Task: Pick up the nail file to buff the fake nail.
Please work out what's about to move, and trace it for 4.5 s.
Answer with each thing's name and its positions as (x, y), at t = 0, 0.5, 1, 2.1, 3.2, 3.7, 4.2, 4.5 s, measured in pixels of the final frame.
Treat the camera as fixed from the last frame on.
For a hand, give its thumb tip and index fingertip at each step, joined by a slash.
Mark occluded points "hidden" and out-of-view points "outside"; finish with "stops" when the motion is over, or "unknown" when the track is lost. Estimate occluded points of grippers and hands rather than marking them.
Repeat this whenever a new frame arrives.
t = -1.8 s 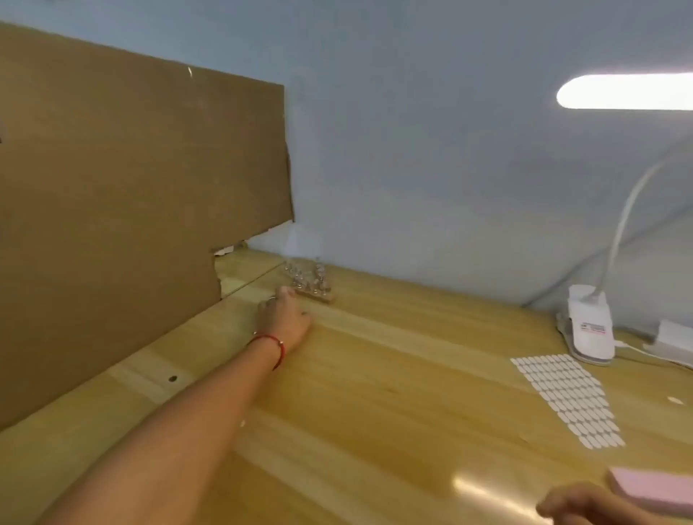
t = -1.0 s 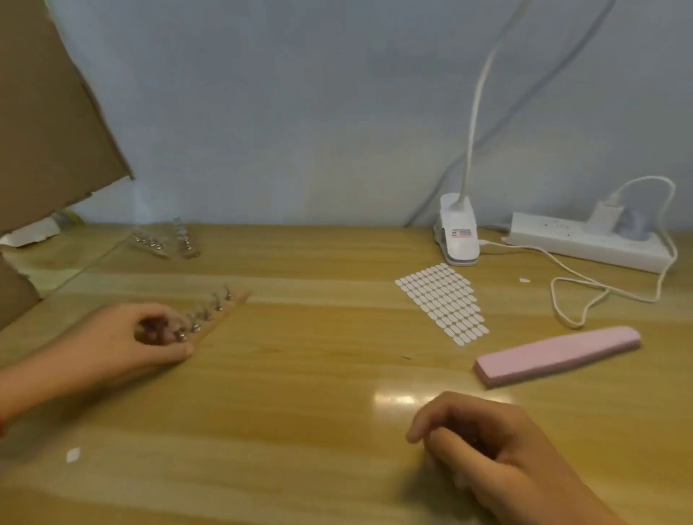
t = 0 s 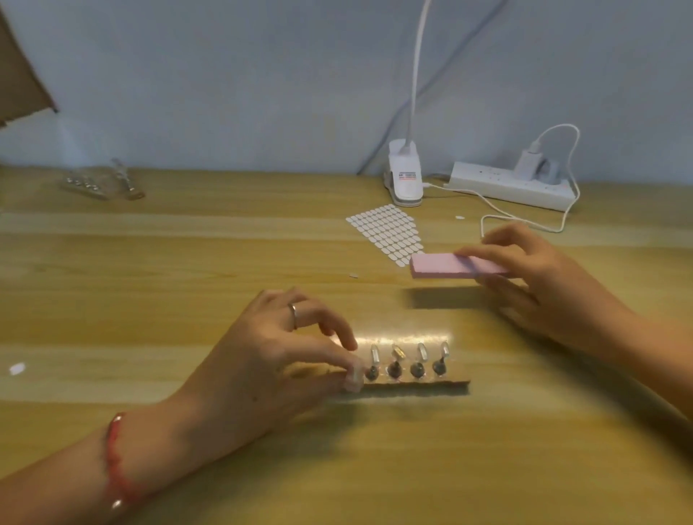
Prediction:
pink nail buffer: (476, 265) (424, 243) (404, 266) (393, 264) (416, 247) (398, 276) (386, 284) (387, 280)
small metal nail holder: (352, 381) (370, 275) (356, 272) hidden (373, 278) hidden hidden hidden
clear fake nail: (355, 373) (369, 267) hidden hidden (373, 274) hidden hidden hidden
left hand: (368, 375)/(362, 372) (377, 273)/(390, 267) (362, 274)/(376, 276) (365, 275)/(378, 266) (372, 278)/(390, 290) (372, 289)/(397, 284) (368, 286)/(392, 301) (369, 287)/(395, 299)
right hand: (480, 275)/(458, 249) (428, 253)/(413, 225) (413, 281)/(392, 247) (402, 280)/(383, 247) (427, 269)/(425, 199) (418, 282)/(382, 264) (414, 284)/(372, 273) (411, 281)/(374, 271)

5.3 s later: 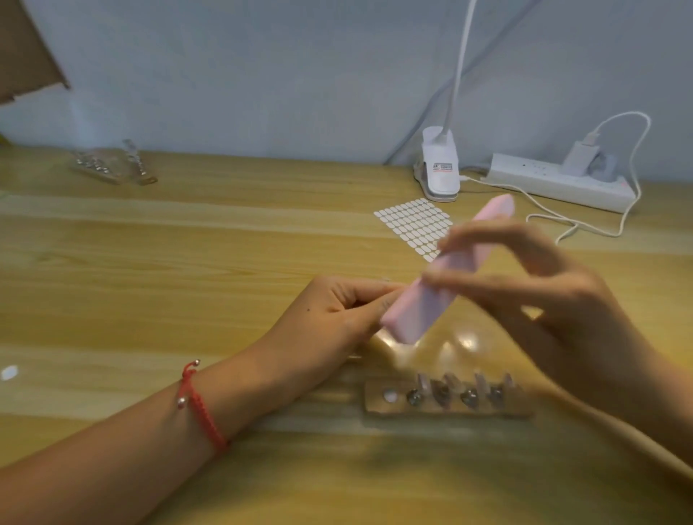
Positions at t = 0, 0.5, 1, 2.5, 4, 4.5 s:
pink nail buffer: (449, 268) (431, 289) (411, 317) (412, 328) (495, 249) (445, 288)
left hand: (414, 296)/(445, 297) (416, 302)/(442, 317) (420, 307)/(444, 321) (419, 328)/(445, 331) (413, 299)/(434, 279) (413, 306)/(430, 292)
right hand: (470, 288)/(426, 268) (459, 294)/(418, 279) (442, 324)/(397, 307) (442, 322)/(399, 296) (498, 279)/(464, 260) (463, 303)/(417, 291)

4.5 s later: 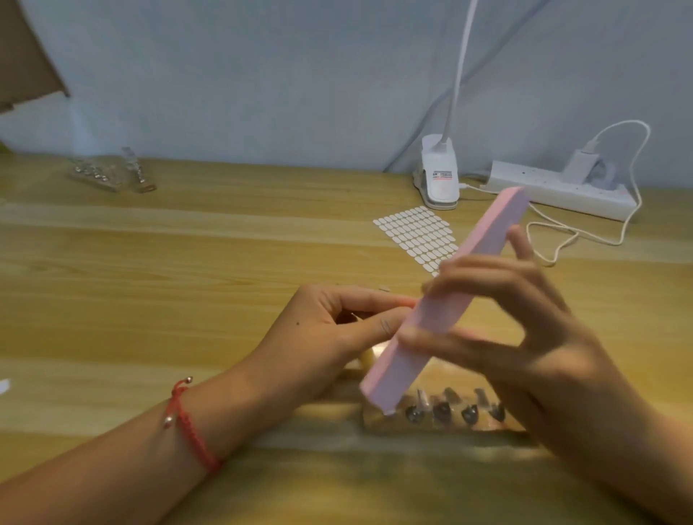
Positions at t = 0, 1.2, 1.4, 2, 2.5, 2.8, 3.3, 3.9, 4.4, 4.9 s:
pink nail buffer: (445, 300) (503, 246) (499, 292) (527, 312) (529, 310) (535, 276) (490, 222) (421, 195) (421, 191) (490, 157)
small metal nail holder: hidden (412, 292) (405, 287) (401, 345) (392, 343) stops
clear fake nail: hidden (398, 267) (398, 267) (398, 267) (405, 266) (412, 249) (392, 250) (369, 251) (376, 252) (383, 253)
left hand: (412, 319)/(430, 304) (406, 303)/(422, 293) (402, 298)/(423, 289) (416, 359)/(415, 349) (406, 266)/(412, 256) (419, 249)/(418, 242) (397, 261)/(400, 272) (378, 267)/(390, 272) (372, 256)/(382, 266) (387, 261)/(400, 260)
right hand: (463, 315)/(416, 303) (508, 260)/(488, 216) (486, 300)/(458, 271) (473, 311)/(452, 286) (473, 314)/(448, 282) (490, 285)/(480, 249) (481, 275)/(451, 239) (421, 250)/(377, 231) (413, 247)/(377, 227) (482, 187)/(459, 152)

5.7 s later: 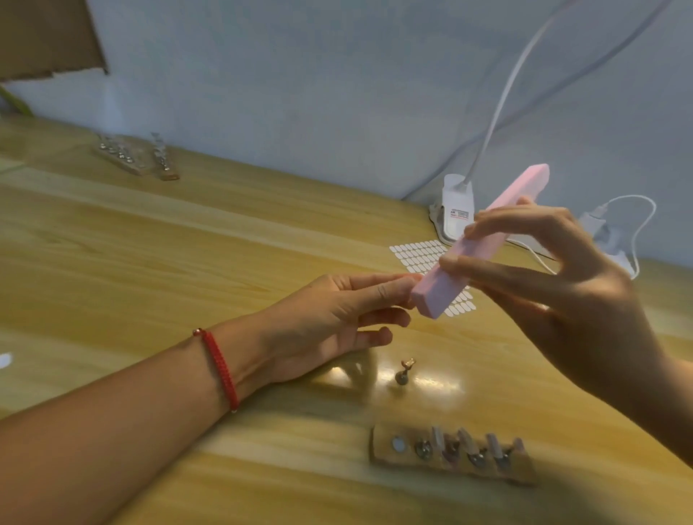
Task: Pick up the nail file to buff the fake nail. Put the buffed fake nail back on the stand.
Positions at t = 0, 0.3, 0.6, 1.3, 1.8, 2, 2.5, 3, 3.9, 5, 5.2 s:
pink nail buffer: (481, 241) (454, 258) (428, 275) (423, 286) (535, 352) stops
clear fake nail: (416, 279) hidden hidden hidden (411, 287) (413, 291) (412, 355) (404, 364) (406, 368) (415, 365) (419, 352)
left hand: (416, 290)/(436, 288) (419, 302)/(434, 298) (412, 296)/(430, 296) (405, 294)/(433, 296) (414, 296)/(420, 282) (420, 299)/(416, 279) (382, 262)/(379, 260) stops
right hand: (470, 282)/(449, 250) (444, 297)/(411, 274) (432, 303)/(397, 285) (418, 323)/(393, 296) (465, 322)/(441, 275) (422, 309)/(406, 265) (412, 377)/(398, 356) (397, 378)/(376, 357) (400, 382)/(394, 369) (401, 380)/(380, 353) (415, 375)/(395, 355)

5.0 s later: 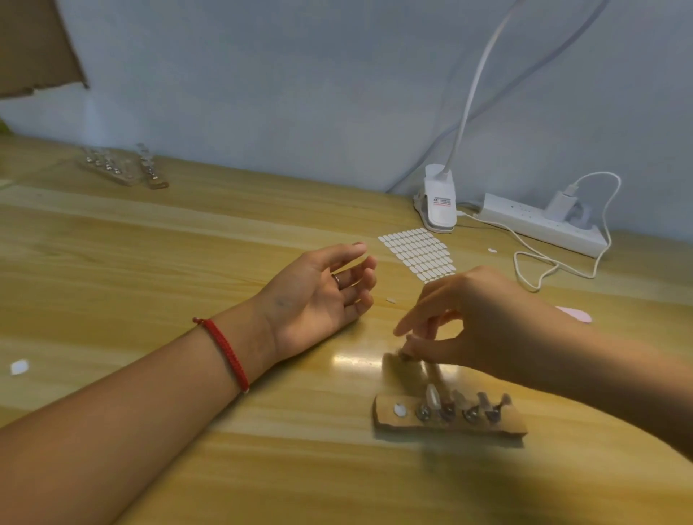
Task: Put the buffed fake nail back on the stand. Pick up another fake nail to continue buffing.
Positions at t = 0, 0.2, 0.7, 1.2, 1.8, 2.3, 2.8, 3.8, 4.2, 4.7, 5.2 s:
pink nail buffer: (574, 314) (574, 314) (574, 314) (574, 314) (574, 314) (574, 314) (574, 314) (503, 313) (491, 302) (488, 307) (475, 306)
small metal nail holder: (406, 352) (404, 342) (399, 404) (399, 408) stops
clear fake nail: (409, 340) (411, 325) (406, 386) (407, 391) stops
clear fake nail on metal holder: (428, 405) (428, 405) (428, 405) (428, 405) (428, 405) (427, 407) (442, 284) (410, 274) (416, 281) (416, 274) (434, 310)
left hand: (372, 253)/(369, 250) (371, 252)/(370, 250) (371, 255)/(370, 247) (372, 257)/(370, 247) (373, 255)/(371, 247) (371, 255)/(370, 248) (422, 302)/(408, 269) (418, 290)/(423, 278) (421, 300)/(425, 283) (409, 289)/(422, 283) (433, 310)/(445, 305)
right hand: (397, 355)/(376, 332) (409, 344)/(390, 330) (390, 419)/(390, 406) (390, 430)/(369, 395) (392, 432)/(364, 394) (412, 424)/(383, 378) (434, 286)/(433, 266) (486, 321)/(462, 293) (492, 312)/(469, 277) (491, 317)/(468, 277) (476, 313)/(450, 277)

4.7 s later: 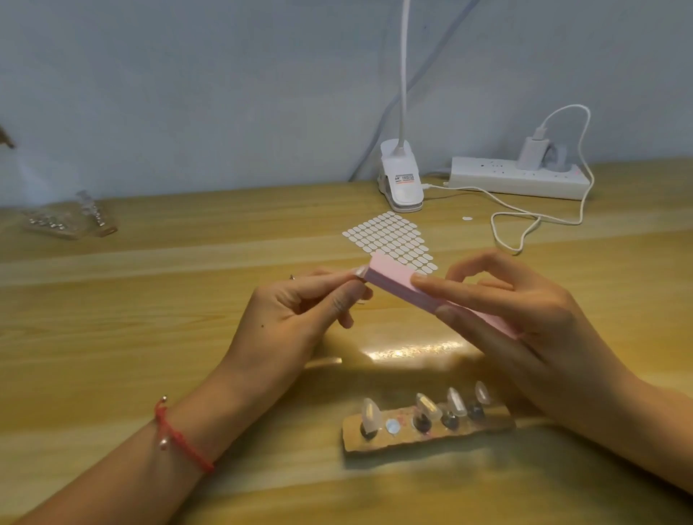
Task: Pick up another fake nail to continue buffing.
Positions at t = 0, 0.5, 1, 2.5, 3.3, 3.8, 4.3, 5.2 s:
pink nail buffer: (444, 297) (429, 298) (416, 305) (416, 310) (415, 308) (421, 303) (418, 304) (427, 306)
clear fake nail on metal holder: (362, 275) (391, 310) hidden hidden hidden hidden hidden hidden
left hand: (360, 292)/(376, 281) (392, 308)/(406, 299) (405, 315)/(424, 310) (387, 321)/(402, 329) (397, 321)/(417, 325) (398, 317)/(416, 318) (401, 316)/(414, 330) (408, 314)/(417, 316)
right hand: (451, 307)/(419, 266) (434, 306)/(401, 269) (423, 317)/(384, 279) (417, 322)/(378, 293) (421, 318)/(381, 284) (427, 314)/(386, 279) (425, 311)/(387, 275) (429, 311)/(392, 272)

